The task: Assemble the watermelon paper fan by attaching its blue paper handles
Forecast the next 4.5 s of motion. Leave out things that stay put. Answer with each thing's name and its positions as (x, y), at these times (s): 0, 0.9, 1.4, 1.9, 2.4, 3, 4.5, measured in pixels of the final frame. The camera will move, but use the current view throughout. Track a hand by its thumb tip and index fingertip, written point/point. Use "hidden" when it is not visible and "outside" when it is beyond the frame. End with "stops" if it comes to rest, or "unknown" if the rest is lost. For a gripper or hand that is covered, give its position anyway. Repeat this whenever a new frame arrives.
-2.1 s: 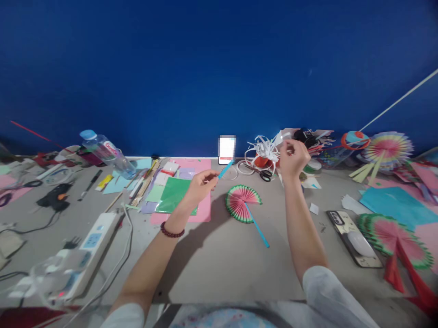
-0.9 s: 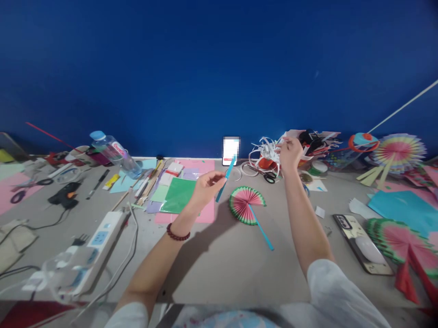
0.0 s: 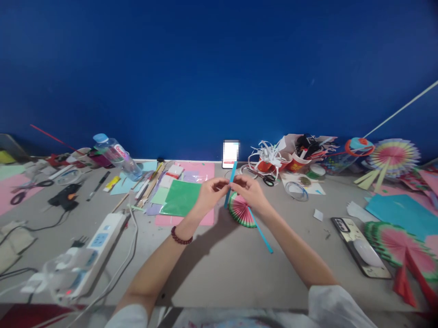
watermelon pleated paper fan: (243, 211) (243, 211) (248, 206) (250, 217) stops
blue paper handle strip: (231, 185) (244, 194) (267, 199) (271, 221) (260, 220) (258, 217) (263, 218)
left hand: (232, 186)/(231, 184) (242, 195)/(242, 197) (246, 218)/(249, 207) (247, 222)/(253, 217) (247, 224)/(247, 221) (246, 224)/(247, 221) (252, 213)/(253, 212)
right hand: (230, 184)/(231, 185) (244, 191)/(243, 192) (269, 202)/(264, 200) (272, 219)/(269, 220) (261, 219)/(260, 221) (258, 217)/(257, 218) (260, 217)/(256, 217)

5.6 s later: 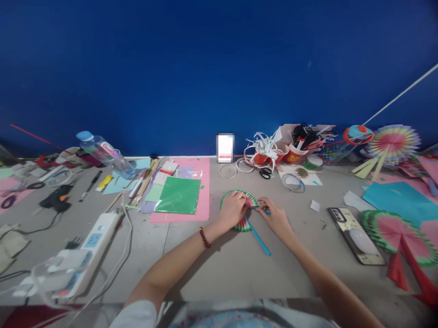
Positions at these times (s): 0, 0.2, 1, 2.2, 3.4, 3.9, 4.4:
watermelon pleated paper fan: (244, 210) (244, 210) (242, 205) (225, 180) (230, 176) (232, 177) (224, 171)
blue paper handle strip: (261, 210) (260, 209) (258, 203) (240, 186) hidden hidden (245, 181)
left hand: (246, 206)/(246, 207) (246, 206)/(247, 207) (249, 204)/(251, 201) (234, 187)/(236, 189) (228, 183)/(230, 186) (229, 184)/(231, 187) (221, 178)/(223, 183)
right hand: (258, 208)/(255, 202) (257, 208)/(254, 205) (259, 203)/(256, 204) (246, 188)/(238, 187) (241, 189)/(235, 186) (243, 187)/(239, 189) (249, 181)/(246, 180)

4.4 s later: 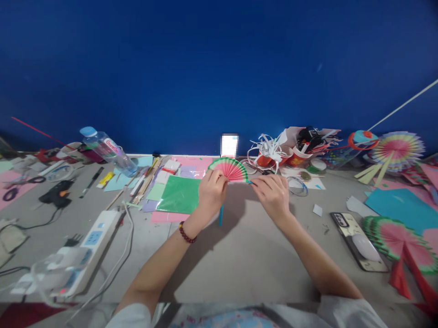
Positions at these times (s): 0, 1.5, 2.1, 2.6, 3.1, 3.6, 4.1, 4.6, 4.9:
watermelon pleated paper fan: (229, 172) (233, 171) (232, 170) (240, 176) (242, 177) (238, 177) (235, 176) stops
blue paper handle strip: (249, 183) (258, 186) (241, 194) (252, 189) (258, 190) (265, 192) (248, 183) (250, 181) (244, 182)
left hand: (225, 179)/(227, 184) (233, 180)/(230, 177) (233, 179)/(229, 176) (240, 185)/(236, 181) (241, 185)/(239, 184) (238, 182)/(235, 180) (236, 182)/(232, 177) stops
right hand: (254, 183)/(250, 181) (255, 184)/(253, 187) (239, 194)/(238, 191) (245, 187)/(245, 189) (241, 191)/(240, 187) (240, 194)/(237, 182) (248, 190)/(242, 186) (250, 185)/(245, 186) (250, 186)/(245, 186)

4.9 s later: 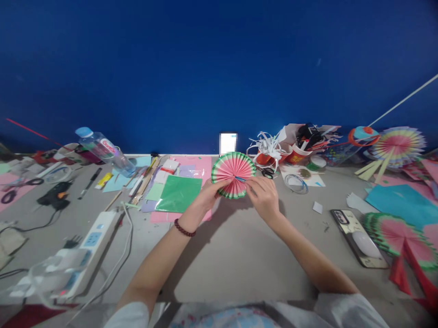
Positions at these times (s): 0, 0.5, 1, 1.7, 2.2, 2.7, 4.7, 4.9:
blue paper handle strip: (243, 180) (241, 183) (241, 182) (250, 187) (255, 190) (231, 208) hidden (236, 201)
left hand: (233, 180)/(231, 176) (218, 175)/(219, 174) (213, 177)/(213, 177) (228, 179)/(229, 179) (215, 168)/(225, 174) (235, 182)/(231, 176) unknown
right hand: (249, 185)/(244, 184) (246, 187)/(242, 186) (248, 187)/(242, 185) (250, 187)/(245, 189) (250, 185)/(248, 186) (238, 189)/(233, 191) (234, 194)/(235, 190) (234, 195)/(234, 190)

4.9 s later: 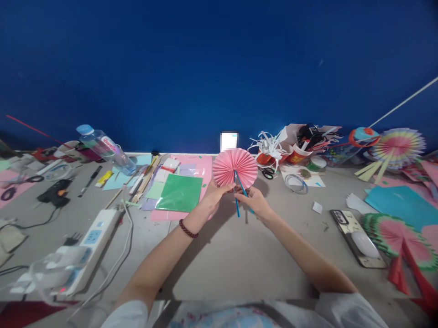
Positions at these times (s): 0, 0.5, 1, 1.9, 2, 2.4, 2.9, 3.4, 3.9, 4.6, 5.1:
watermelon pleated paper fan: (235, 169) (234, 167) (236, 169) (238, 170) (237, 171) (241, 174) (247, 172) (249, 172) (250, 172) stops
left hand: (237, 184)/(231, 174) (236, 182)/(231, 176) (238, 184)/(231, 176) (236, 185)/(227, 174) (235, 186)/(224, 174) (241, 190)/(228, 177) (244, 189)/(233, 178) (246, 189)/(237, 180) stops
right hand: (234, 195)/(235, 189) (237, 192)/(235, 185) (236, 192)/(236, 189) (234, 194)/(236, 194) (234, 193)/(235, 193) (240, 188)/(240, 189) (244, 187)/(245, 188) (245, 187)/(247, 189) stops

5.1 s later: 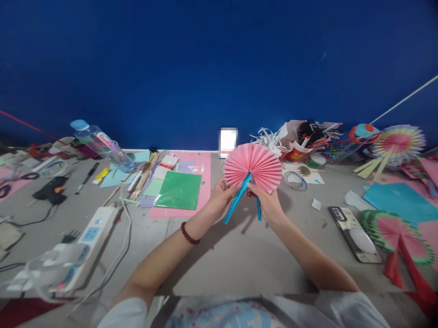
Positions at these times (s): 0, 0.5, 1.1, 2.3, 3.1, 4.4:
watermelon pleated paper fan: (253, 169) (259, 167) (257, 166) (240, 190) (237, 197) (237, 197)
blue paper handle strip: (237, 200) (245, 198) (244, 195) (227, 207) (225, 214) (225, 214)
left hand: (243, 185)/(238, 177) (248, 199)/(243, 179) (245, 198)/(235, 174) (230, 209)/(228, 187) (223, 189)/(223, 180) (229, 183)/(230, 174)
right hand: (248, 183)/(249, 186) (253, 183)/(256, 185) (253, 179)/(256, 182) (273, 189)/(274, 196) (238, 172)/(234, 174) (233, 178)/(226, 168)

